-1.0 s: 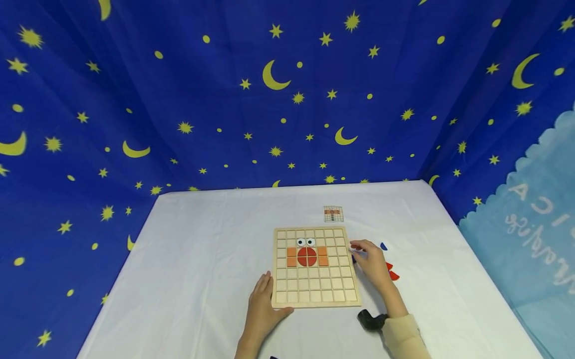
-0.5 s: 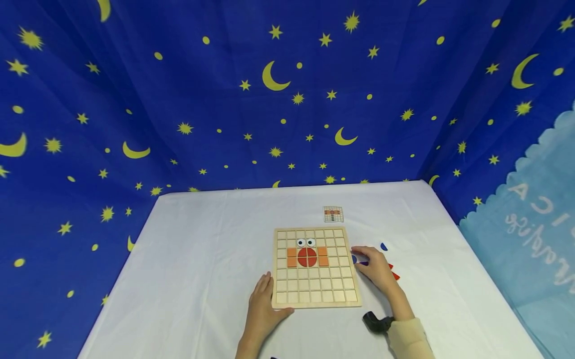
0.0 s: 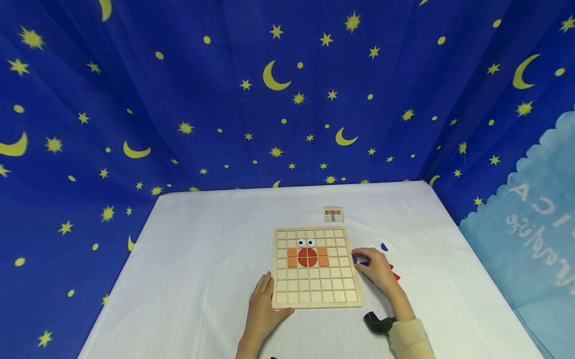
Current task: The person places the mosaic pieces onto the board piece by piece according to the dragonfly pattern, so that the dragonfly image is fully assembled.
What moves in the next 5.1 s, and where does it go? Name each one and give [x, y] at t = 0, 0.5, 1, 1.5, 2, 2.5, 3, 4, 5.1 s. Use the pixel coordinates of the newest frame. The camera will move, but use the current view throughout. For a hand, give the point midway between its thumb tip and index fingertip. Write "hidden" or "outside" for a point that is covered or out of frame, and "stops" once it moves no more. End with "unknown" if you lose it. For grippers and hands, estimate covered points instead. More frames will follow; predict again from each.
blue semicircle mosaic piece: [355, 259] [356, 259] [348, 259] [325, 265] [314, 271] stops
right hand: [351, 259] [352, 258] [343, 259] [319, 265] [308, 270] [306, 272] [314, 267] [373, 260] [377, 262]

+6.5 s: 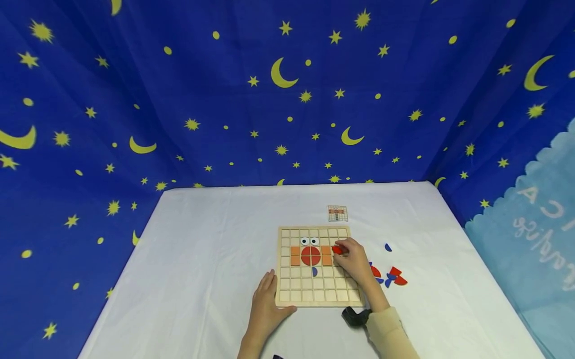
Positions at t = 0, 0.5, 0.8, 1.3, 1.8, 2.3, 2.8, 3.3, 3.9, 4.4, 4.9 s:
red quarter-circle mosaic piece: [376, 271] [376, 271] [376, 271] [376, 271] [376, 271] [376, 272] [375, 271] [374, 271] [369, 266] [347, 260] [340, 259]
right hand: [333, 249] [331, 250] [332, 250] [343, 247] [369, 254] [372, 268] [370, 269] [368, 269] [364, 264] [341, 259] [332, 260]

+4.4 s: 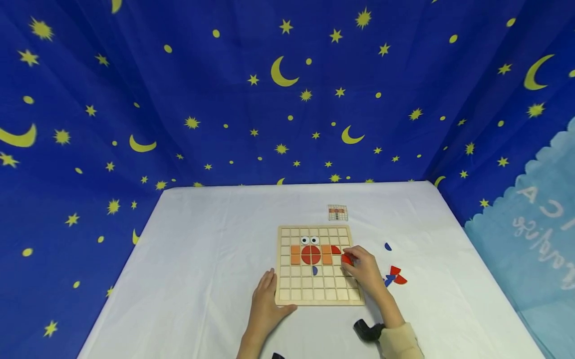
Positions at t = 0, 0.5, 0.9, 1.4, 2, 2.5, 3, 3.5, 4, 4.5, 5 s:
red quarter-circle mosaic piece: [395, 270] [395, 270] [395, 270] [395, 270] [395, 269] [394, 269] [389, 264] [386, 263] [386, 263] [383, 261] [362, 254]
right hand: [341, 258] [332, 259] [331, 259] [340, 255] [386, 260] [391, 265] [392, 263] [389, 261] [382, 259] [379, 258] [358, 251]

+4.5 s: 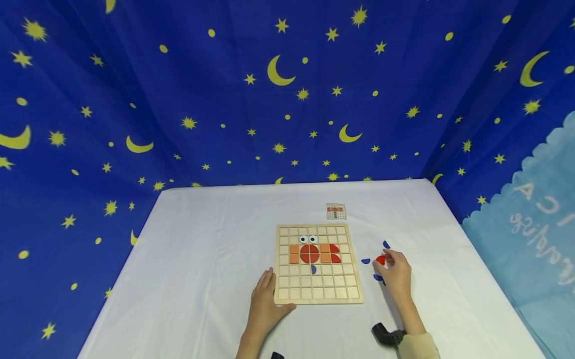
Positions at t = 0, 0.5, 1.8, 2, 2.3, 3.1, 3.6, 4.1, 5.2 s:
red quarter-circle mosaic piece: [381, 259] [360, 252] [290, 247] [286, 247] stops
right hand: [377, 256] [356, 250] [284, 244] [280, 244] [279, 245] [279, 245] [280, 247] [292, 242] [361, 252]

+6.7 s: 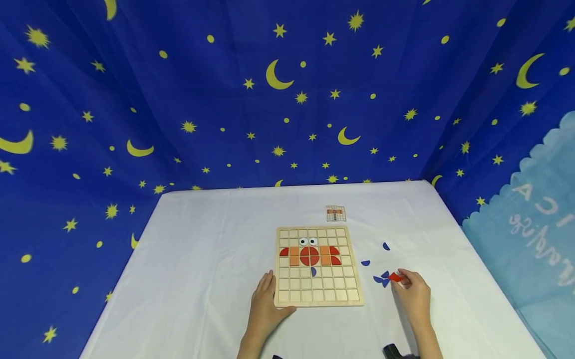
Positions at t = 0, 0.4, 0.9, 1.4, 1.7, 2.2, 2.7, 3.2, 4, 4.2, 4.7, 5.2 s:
red quarter-circle mosaic piece: [396, 277] [394, 277] [392, 276] [392, 277] [393, 276] [375, 272] [362, 268] [343, 264] [300, 261] [298, 262] [296, 262] [293, 266]
right hand: [395, 277] [392, 276] [389, 274] [389, 275] [389, 274] [370, 270] [356, 269] [337, 265] [296, 262] [292, 263] stops

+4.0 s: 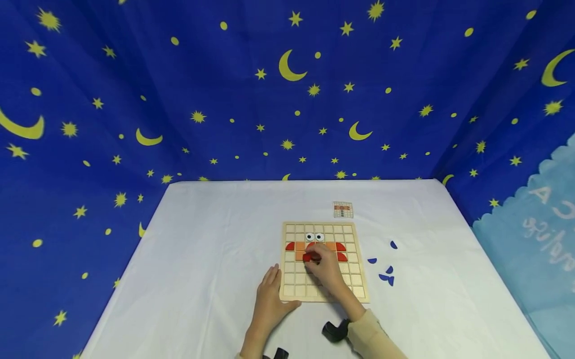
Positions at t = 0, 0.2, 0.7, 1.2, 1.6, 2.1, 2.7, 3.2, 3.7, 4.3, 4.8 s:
red quarter-circle mosaic piece: [307, 257] [304, 258] [303, 258] [299, 262] [298, 261] [300, 254] [295, 257] stops
right hand: [303, 257] [299, 258] [301, 258] [299, 262] [295, 262] [297, 255] [292, 255] [287, 258] [299, 250] [345, 247] [378, 257]

